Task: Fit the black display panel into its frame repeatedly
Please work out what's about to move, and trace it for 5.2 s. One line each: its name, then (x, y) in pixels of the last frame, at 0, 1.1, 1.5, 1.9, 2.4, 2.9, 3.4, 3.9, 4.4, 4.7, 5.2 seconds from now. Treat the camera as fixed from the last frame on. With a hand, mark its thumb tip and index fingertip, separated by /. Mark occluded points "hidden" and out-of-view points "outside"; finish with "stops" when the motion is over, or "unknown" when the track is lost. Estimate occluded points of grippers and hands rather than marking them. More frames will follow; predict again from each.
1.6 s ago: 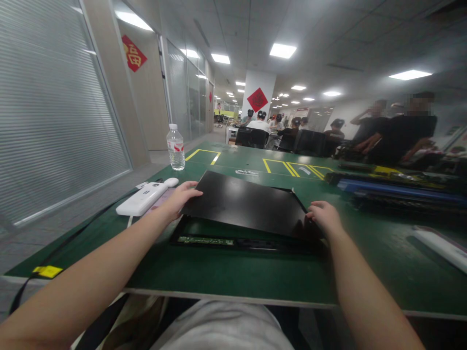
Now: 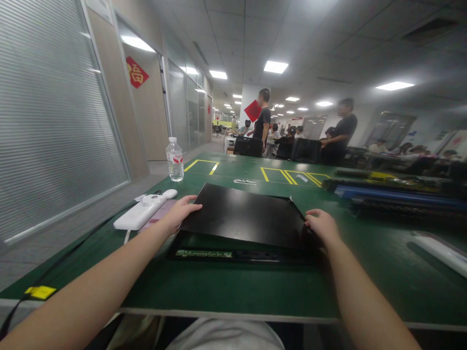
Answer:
left hand: (204, 207)/(201, 198) (206, 208)/(204, 199) (206, 208)/(205, 200) (206, 208)/(204, 200) (206, 208)/(204, 199) (205, 208)/(204, 199) (206, 210)/(205, 201) (207, 207)/(203, 200) (207, 210)/(203, 203) (205, 214)/(203, 210) (205, 217)/(201, 213)

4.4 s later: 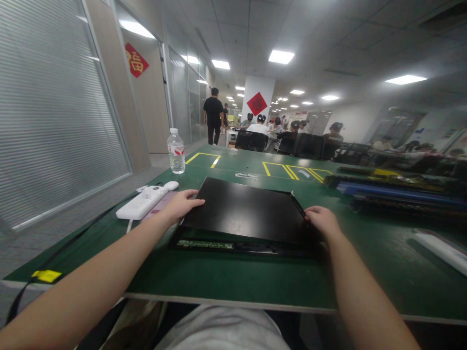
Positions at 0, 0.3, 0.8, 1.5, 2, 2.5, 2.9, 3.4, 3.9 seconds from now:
left hand: (208, 203)/(205, 195) (206, 206)/(204, 202) (207, 209)/(203, 205) (202, 210)/(200, 204) (203, 211)/(199, 204) (204, 212)/(201, 206) (204, 213)/(202, 206) (207, 217)/(212, 208) (216, 236)/(226, 222)

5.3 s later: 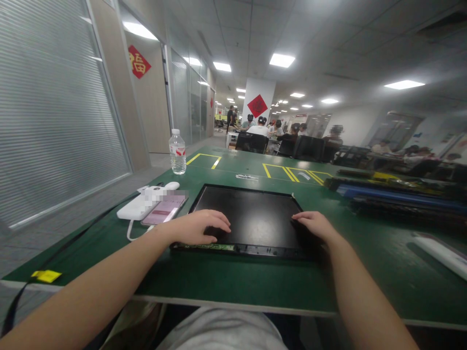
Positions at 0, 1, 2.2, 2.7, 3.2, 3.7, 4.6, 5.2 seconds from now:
left hand: (216, 241)/(232, 235) (199, 211)/(207, 207) (191, 212)/(205, 204) (191, 212)/(204, 205) (198, 208)/(206, 189) (200, 201)/(203, 188) (207, 204)/(207, 194) (207, 201)/(205, 190)
right hand: (299, 220)/(291, 220) (305, 221)/(301, 219) (310, 226)/(301, 220) (308, 225)/(301, 220) stops

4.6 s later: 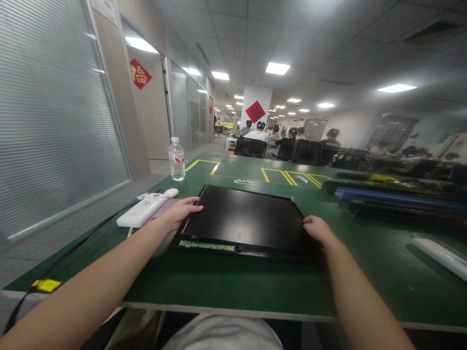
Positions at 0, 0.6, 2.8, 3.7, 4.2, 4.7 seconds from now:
black display panel: (247, 217) (247, 216) (299, 200) (321, 207) (319, 208) (315, 206)
left hand: (205, 210)/(205, 199) (206, 207)/(204, 196) (211, 221)/(213, 208) (207, 221)/(213, 217) stops
right hand: (307, 227)/(301, 224) (306, 227)/(301, 224) (339, 205)/(338, 207) (345, 217)/(350, 216) (340, 221)/(346, 219) (334, 221)/(339, 215)

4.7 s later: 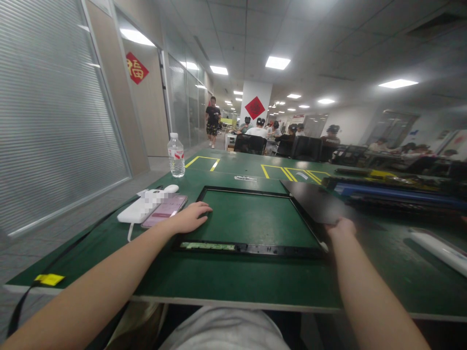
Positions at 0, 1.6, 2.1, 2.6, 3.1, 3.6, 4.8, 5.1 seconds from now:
black display panel: (315, 202) hidden hidden (265, 197) (249, 199) (245, 203) (246, 207) (247, 209)
left hand: (207, 217)/(213, 213) (208, 213)/(213, 206) (205, 193)/(205, 189) (202, 192)/(205, 189) (196, 191)/(200, 184) (197, 193)/(201, 185) (202, 199)/(201, 189) (204, 201)/(201, 192)

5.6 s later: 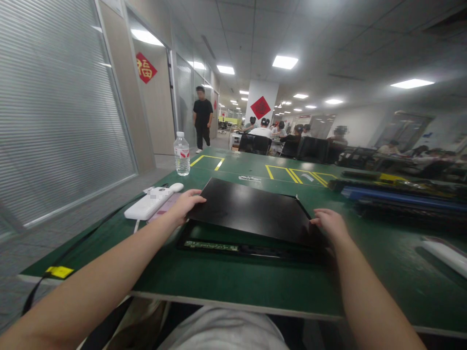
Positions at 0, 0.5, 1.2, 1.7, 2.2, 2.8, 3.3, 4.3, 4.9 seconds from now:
left hand: (209, 202)/(205, 193) (207, 201)/(204, 193) (209, 203)/(208, 196) (211, 206)/(210, 198) (211, 205)/(209, 199) (211, 205)/(210, 201) (211, 205)/(207, 201) (212, 204)/(207, 197) (208, 210)/(207, 209)
right hand: (316, 216)/(312, 212) (315, 216)/(312, 212) (315, 217)/(311, 214) (316, 214)/(311, 212) (313, 223)/(307, 218) (314, 230)/(305, 223) (314, 229)/(306, 223) (314, 229)/(306, 223) (317, 231)/(306, 222)

